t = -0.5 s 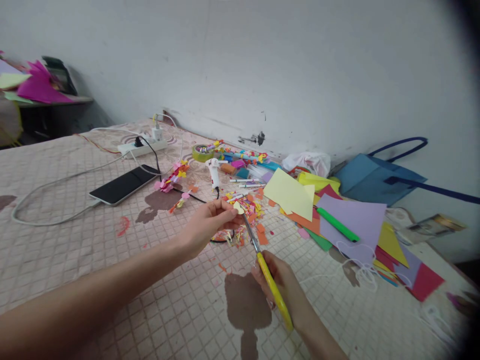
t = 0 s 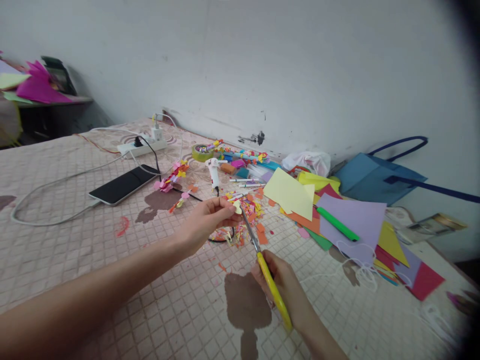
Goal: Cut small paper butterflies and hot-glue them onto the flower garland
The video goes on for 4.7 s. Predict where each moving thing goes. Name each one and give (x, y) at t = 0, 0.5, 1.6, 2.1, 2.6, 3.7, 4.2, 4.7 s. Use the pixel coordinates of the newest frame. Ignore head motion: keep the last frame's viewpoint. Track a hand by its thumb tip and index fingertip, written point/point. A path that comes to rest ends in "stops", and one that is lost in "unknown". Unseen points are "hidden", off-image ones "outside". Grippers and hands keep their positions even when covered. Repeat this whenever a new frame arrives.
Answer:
pale yellow paper butterfly: (237, 208) (240, 211) (236, 209) (234, 210) (230, 213) (223, 217) stops
left hand: (239, 208)/(233, 212) (243, 212)/(236, 217) (239, 207)/(233, 210) (238, 208)/(230, 211) (236, 209)/(226, 211) (228, 215)/(220, 215) (228, 216)/(221, 217) (227, 220)/(220, 221)

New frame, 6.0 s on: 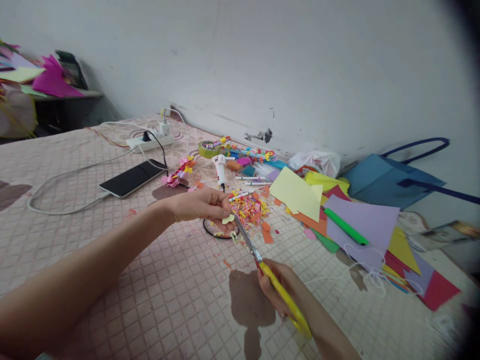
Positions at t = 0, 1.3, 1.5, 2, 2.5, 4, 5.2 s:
yellow and red handled scissors: (264, 267) (288, 231) (301, 247) stops
pale yellow paper butterfly: (228, 219) (247, 228) (253, 232) (259, 243) (254, 249) (238, 267) (232, 273)
left hand: (234, 218)/(227, 219) (252, 226)/(242, 228) (256, 233)/(246, 234) (263, 252)/(254, 248) (261, 249)/(250, 251) (239, 268)/(233, 271) (236, 277)/(230, 276)
right hand: (251, 276)/(265, 289) (290, 238)/(284, 234) (271, 242)/(260, 243) (260, 248)/(260, 255) (260, 250)/(259, 259) (254, 246)/(252, 253) (219, 212)/(214, 215)

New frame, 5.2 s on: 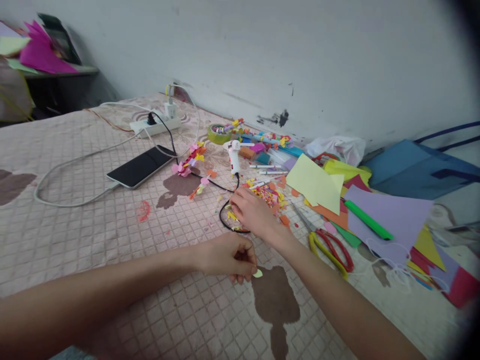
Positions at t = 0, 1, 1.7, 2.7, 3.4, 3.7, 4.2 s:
pale yellow paper butterfly: (258, 273) (265, 263) (271, 261) (271, 261) (271, 261) (271, 261) (268, 256)
pale yellow paper butterfly: hidden (277, 238) (277, 248) (273, 244) (274, 249) (279, 248) (279, 248)
left hand: (263, 277)/(255, 275) (265, 263)/(258, 265) (285, 253)/(274, 252) (275, 246)/(274, 237) (277, 250)/(278, 241) (265, 249)/(268, 245) (264, 258)/(264, 252)
right hand: (236, 204)/(231, 208) (280, 243)/(280, 246) (282, 256)/(280, 259) (283, 247)/(281, 255) (278, 249)/(276, 256) (286, 251)/(284, 256) (290, 246)/(289, 247)

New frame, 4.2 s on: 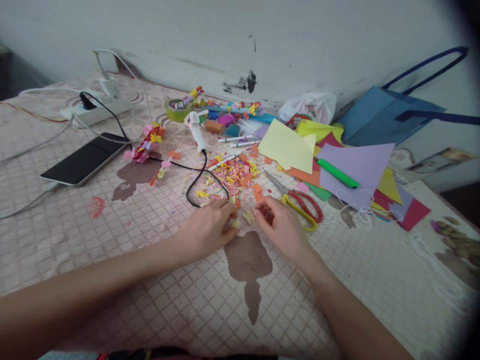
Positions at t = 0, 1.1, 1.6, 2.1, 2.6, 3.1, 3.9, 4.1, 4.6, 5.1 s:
pale yellow paper butterfly: (235, 225) (241, 214) (241, 214) (241, 215) (241, 216) (240, 216) (243, 213) (242, 214) (233, 205) (234, 207)
left hand: (234, 228)/(234, 222) (241, 213)/(242, 213) (242, 215)/(240, 214) (241, 215)/(240, 214) (242, 217)/(241, 216) (241, 217)/(240, 214) (241, 215)/(238, 211) (242, 212)/(239, 213) (233, 205)/(225, 210) (236, 209)/(228, 213)
right hand: (257, 211)/(257, 213) (244, 219)/(243, 225) (243, 220)/(241, 225) (243, 219)/(241, 225) (243, 220)/(243, 226) (242, 221)/(242, 226) (246, 218)/(246, 225) (246, 219)/(246, 225) (268, 203)/(266, 206) (252, 216)/(254, 218)

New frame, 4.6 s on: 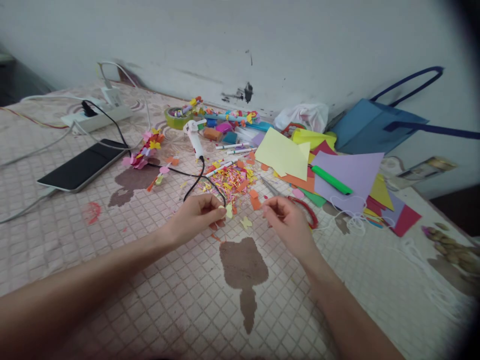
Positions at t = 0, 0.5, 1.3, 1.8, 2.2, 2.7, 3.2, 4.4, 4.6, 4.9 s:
pale yellow paper butterfly: (229, 211) (230, 213) (232, 220) stops
pale yellow paper butterfly: (246, 223) (244, 221) (237, 219) (236, 218) (234, 221) (234, 222) (235, 220) (244, 210) (248, 208) (235, 220)
left hand: (230, 211)/(221, 216) (232, 215)/(224, 219) (237, 221)/(232, 225) (238, 221)/(232, 226) (237, 221)/(228, 227) (237, 222)/(231, 228) (237, 221)/(231, 225) (237, 221)/(232, 226) (236, 220)/(230, 226) (234, 217)/(228, 223)
right hand: (263, 209)/(262, 212) (248, 222)/(250, 225) (239, 219)/(244, 226) (238, 221)/(245, 225) (246, 210)/(245, 215) (238, 217)/(241, 226) (238, 218)/(241, 226) (249, 209)/(251, 217) (252, 208)/(254, 216) (240, 218)/(242, 225)

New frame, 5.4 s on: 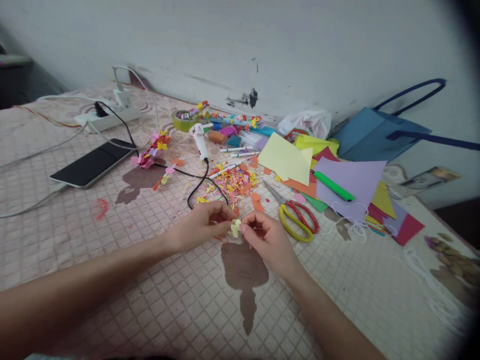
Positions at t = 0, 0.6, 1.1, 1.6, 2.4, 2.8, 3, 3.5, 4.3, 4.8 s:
pale yellow paper butterfly: (238, 227) (245, 216) (240, 218) (240, 219) (241, 225) (238, 224) stops
right hand: (241, 226)/(242, 232) (247, 218)/(249, 222) (243, 221)/(247, 227) (241, 224)/(243, 231) (242, 228)/(245, 234) (240, 228)/(246, 232) (241, 227)/(245, 230) (239, 226)/(244, 225) (236, 227)/(240, 230) (235, 230)/(239, 231)

